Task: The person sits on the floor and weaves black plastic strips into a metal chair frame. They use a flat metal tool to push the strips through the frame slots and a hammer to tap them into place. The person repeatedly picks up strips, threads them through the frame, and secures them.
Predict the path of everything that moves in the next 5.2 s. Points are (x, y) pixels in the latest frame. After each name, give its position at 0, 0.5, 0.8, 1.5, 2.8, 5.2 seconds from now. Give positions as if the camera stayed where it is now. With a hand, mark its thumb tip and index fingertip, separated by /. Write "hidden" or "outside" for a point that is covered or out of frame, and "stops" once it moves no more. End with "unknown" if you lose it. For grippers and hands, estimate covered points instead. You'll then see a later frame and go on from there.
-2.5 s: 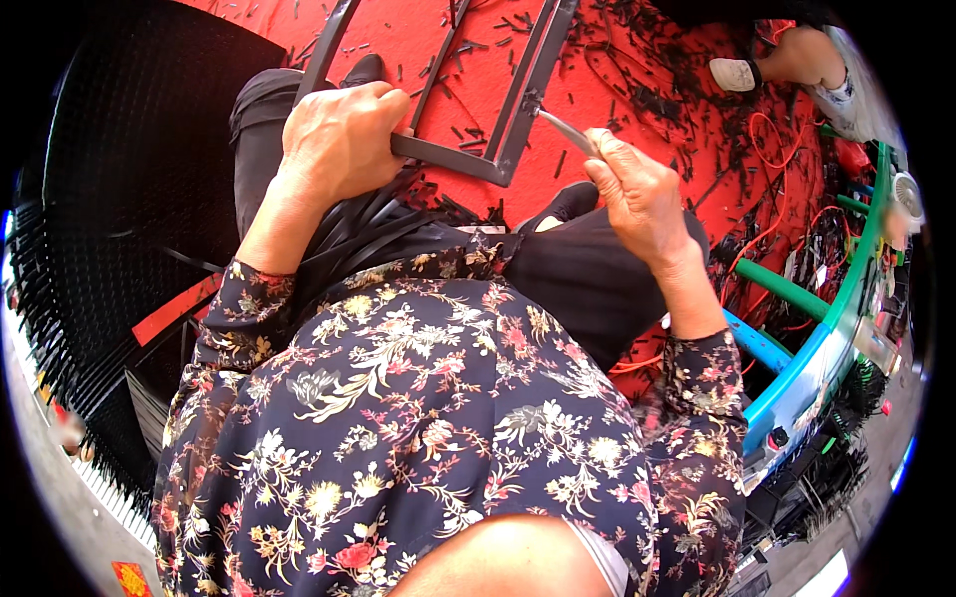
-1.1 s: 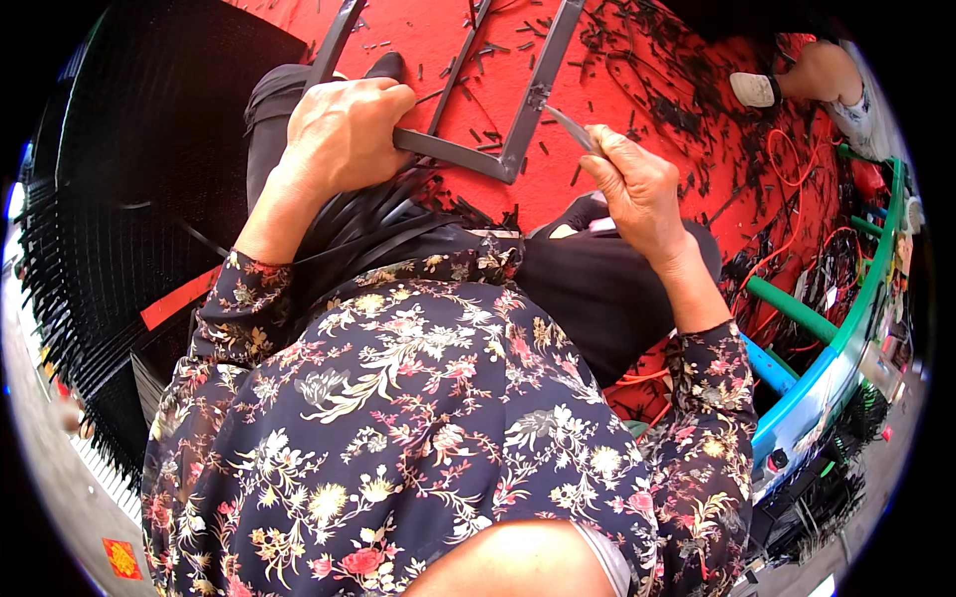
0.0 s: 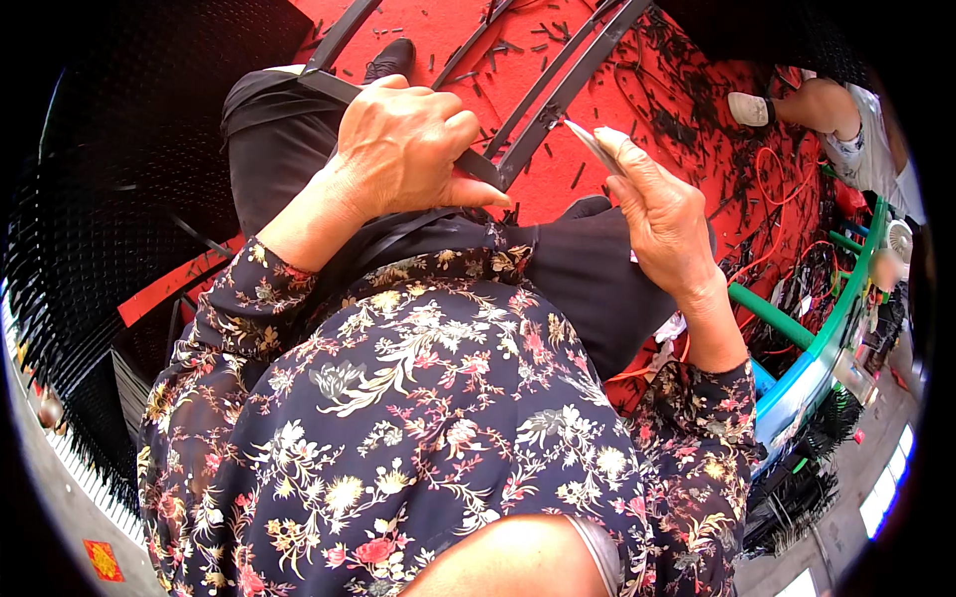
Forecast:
dark metal chair frame: (481, 45) (485, 40) (501, 26) outside outside outside
flat metal tool: (595, 146) (593, 135) (589, 106) (598, 207) (613, 199) hidden
bundle of black plastic strips: (391, 236) (391, 236) (391, 236) (391, 236) (380, 174) hidden
left hand: (495, 200)/(440, 141) (495, 199)/(443, 142) (512, 199)/(463, 134) (513, 185)/(466, 128) (354, 171)/(372, 120) unknown
right hand: (615, 179)/(607, 131) (623, 165)/(610, 122) (604, 136)/(606, 100) (593, 239)/(593, 206) (600, 226)/(607, 191) (730, 410)/(742, 411)

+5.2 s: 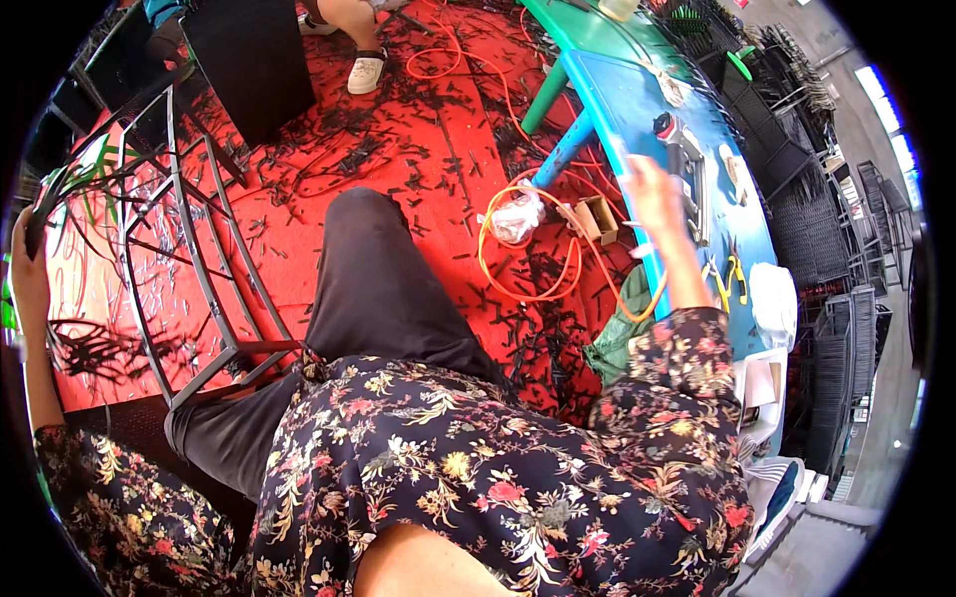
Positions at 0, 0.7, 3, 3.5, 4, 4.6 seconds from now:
bundle of black plastic strips: (39, 224) (96, 195) (59, 414) (63, 426) (80, 236) (121, 149)
left hand: (39, 228)/(33, 199) (110, 193)/(105, 137) unknown
right hand: (625, 181)/(632, 165) (441, 120)/(442, 19) unknown

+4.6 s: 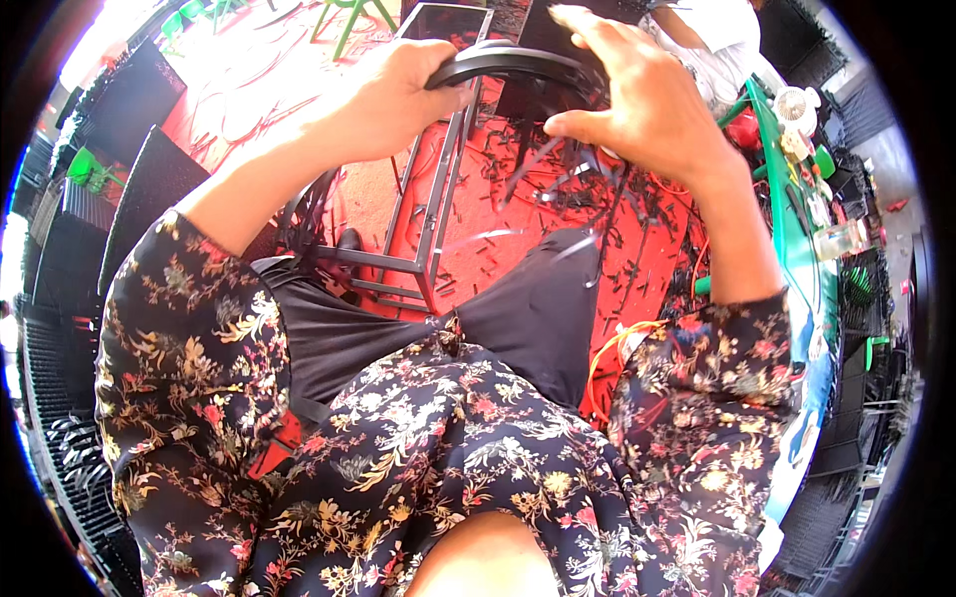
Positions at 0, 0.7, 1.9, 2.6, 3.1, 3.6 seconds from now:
bundle of black plastic strips: (485, 60) (480, 51) (463, 51) (461, 73) (493, 217) (450, 139)
left hand: (474, 93)/(456, 92) (467, 85)/(452, 79) (445, 81)/(454, 69) (451, 97)/(436, 92) (493, 228)/(502, 184) (462, 160)/(451, 153)
right hand: (561, 87)/(564, 5) (533, 207)/(544, 182) (505, 285)/(518, 259) (522, 337)/(523, 330) (560, 92)/(559, 86) (590, 133)/(585, 115)

